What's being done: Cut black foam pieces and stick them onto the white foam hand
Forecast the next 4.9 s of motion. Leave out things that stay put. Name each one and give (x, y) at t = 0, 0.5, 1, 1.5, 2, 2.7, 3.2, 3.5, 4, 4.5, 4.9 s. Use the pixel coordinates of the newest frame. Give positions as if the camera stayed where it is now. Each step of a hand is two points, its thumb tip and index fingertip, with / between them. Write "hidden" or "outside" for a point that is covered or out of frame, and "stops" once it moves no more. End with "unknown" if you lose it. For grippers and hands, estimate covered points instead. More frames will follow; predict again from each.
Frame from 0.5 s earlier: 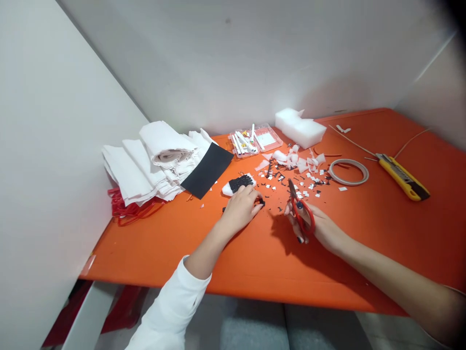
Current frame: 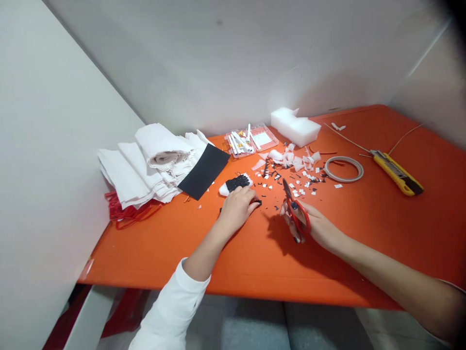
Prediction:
red-handled scissors: (293, 205) (294, 205) (294, 210) (290, 215) (288, 219) (287, 222) (286, 219) stops
small black foam piece: (258, 200) (258, 191) (276, 198) (276, 200) (271, 200) stops
left hand: (259, 204)/(257, 203) (258, 191)/(256, 194) (281, 200)/(273, 203) (278, 202)/(271, 207) (278, 202)/(273, 208) (278, 206)/(273, 213) (278, 204)/(274, 211) (276, 206)/(271, 211) (274, 204)/(270, 209) stops
right hand: (287, 206)/(286, 217) (289, 203)/(284, 214) (290, 209)/(280, 219) (285, 217)/(278, 227) (285, 221)/(282, 232) (285, 223)/(283, 235) (284, 222)/(285, 236) (283, 221)/(287, 235) stops

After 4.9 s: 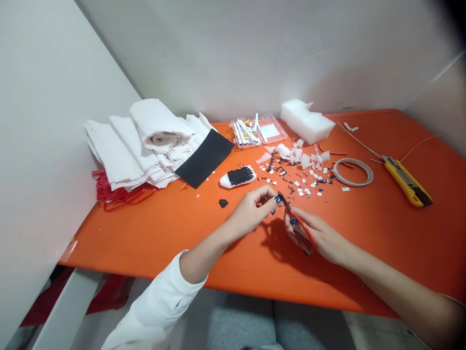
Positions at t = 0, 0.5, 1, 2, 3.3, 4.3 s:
right hand: (288, 219)/(291, 232) (290, 209)/(294, 224) (293, 222)/(288, 234) (291, 224)/(291, 233) (288, 220)/(293, 232) (293, 221)/(289, 235)

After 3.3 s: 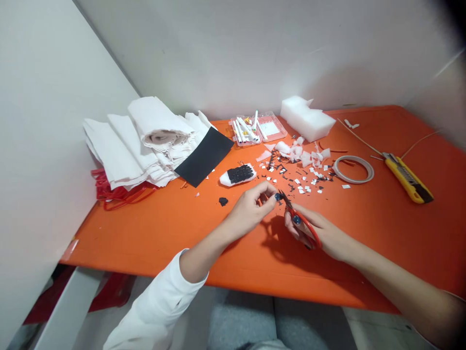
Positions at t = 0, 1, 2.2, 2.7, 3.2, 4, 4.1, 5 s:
red-handled scissors: (294, 214) (295, 215) (295, 217) (296, 213) (304, 204) (298, 213) stops
left hand: (276, 198)/(276, 202) (280, 202)/(276, 205) (281, 201)/(278, 204) (279, 200)/(276, 203) (285, 204)/(280, 207) (282, 197)/(279, 202) stops
right hand: (288, 218)/(293, 230) (294, 218)/(289, 233) (291, 221)/(294, 232) (289, 214)/(297, 226) (295, 207)/(299, 214) (293, 215)/(294, 227) (291, 216)/(292, 228) (292, 218)/(294, 232)

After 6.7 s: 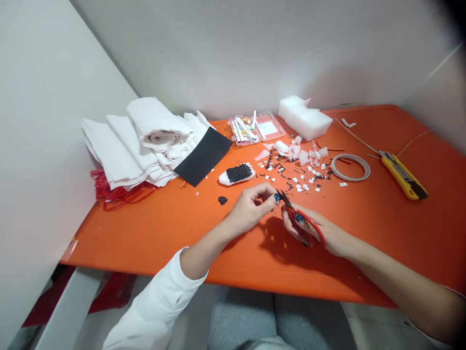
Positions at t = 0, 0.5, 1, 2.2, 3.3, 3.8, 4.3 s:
red-handled scissors: (295, 214) (296, 214) (295, 214) (296, 206) (302, 200) (305, 195) (304, 196)
small black foam piece: (279, 195) (279, 196) (279, 194) (279, 194) (276, 188) (224, 196) (221, 199)
left hand: (278, 198)/(274, 204) (278, 199)/(274, 204) (279, 198)/(275, 203) (280, 196)/(275, 203) (276, 191)/(275, 196) (223, 199)/(220, 204) (216, 201)/(213, 207)
right hand: (293, 217)/(293, 232) (292, 217)/(293, 231) (293, 216)/(293, 233) (291, 208)/(292, 222) (298, 199)/(292, 213) (305, 195)/(294, 207) (304, 199)/(296, 213)

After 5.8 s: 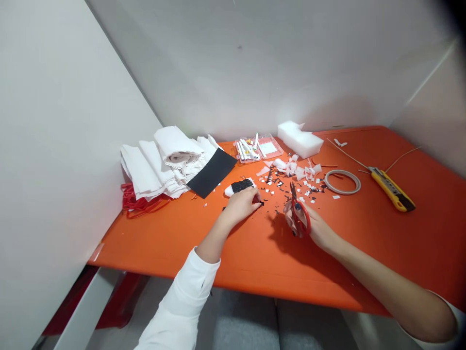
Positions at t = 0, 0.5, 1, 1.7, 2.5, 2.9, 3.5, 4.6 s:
red-handled scissors: (296, 206) (288, 214) (288, 216) (289, 216) (300, 202) (300, 201) (289, 217) (289, 213)
small black foam piece: (261, 203) (272, 193) (277, 200) (278, 199) (279, 208) (283, 210) (278, 198) (278, 201)
left hand: (260, 204)/(260, 202) (274, 194)/(271, 196) (279, 201)/(278, 204) (278, 201)/(276, 205) (276, 206)/(277, 212) (279, 210)/(280, 213) (279, 198)/(275, 204) (280, 203)/(275, 207)
right hand: (293, 205)/(290, 217) (285, 214)/(286, 226) (283, 218)/(284, 229) (283, 218)/(284, 228) (285, 211)/(290, 208) (283, 211)/(293, 208) (282, 218)/(282, 228) (283, 214)/(285, 225)

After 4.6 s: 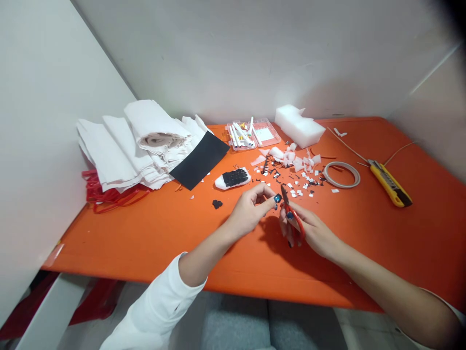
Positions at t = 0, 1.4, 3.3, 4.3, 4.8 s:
red-handled scissors: (289, 210) (303, 199) (290, 213) stops
small black foam piece: (279, 197) (285, 206) (278, 196) stops
right hand: (283, 212)/(284, 223) (287, 205)/(291, 200) (284, 215)/(282, 224) stops

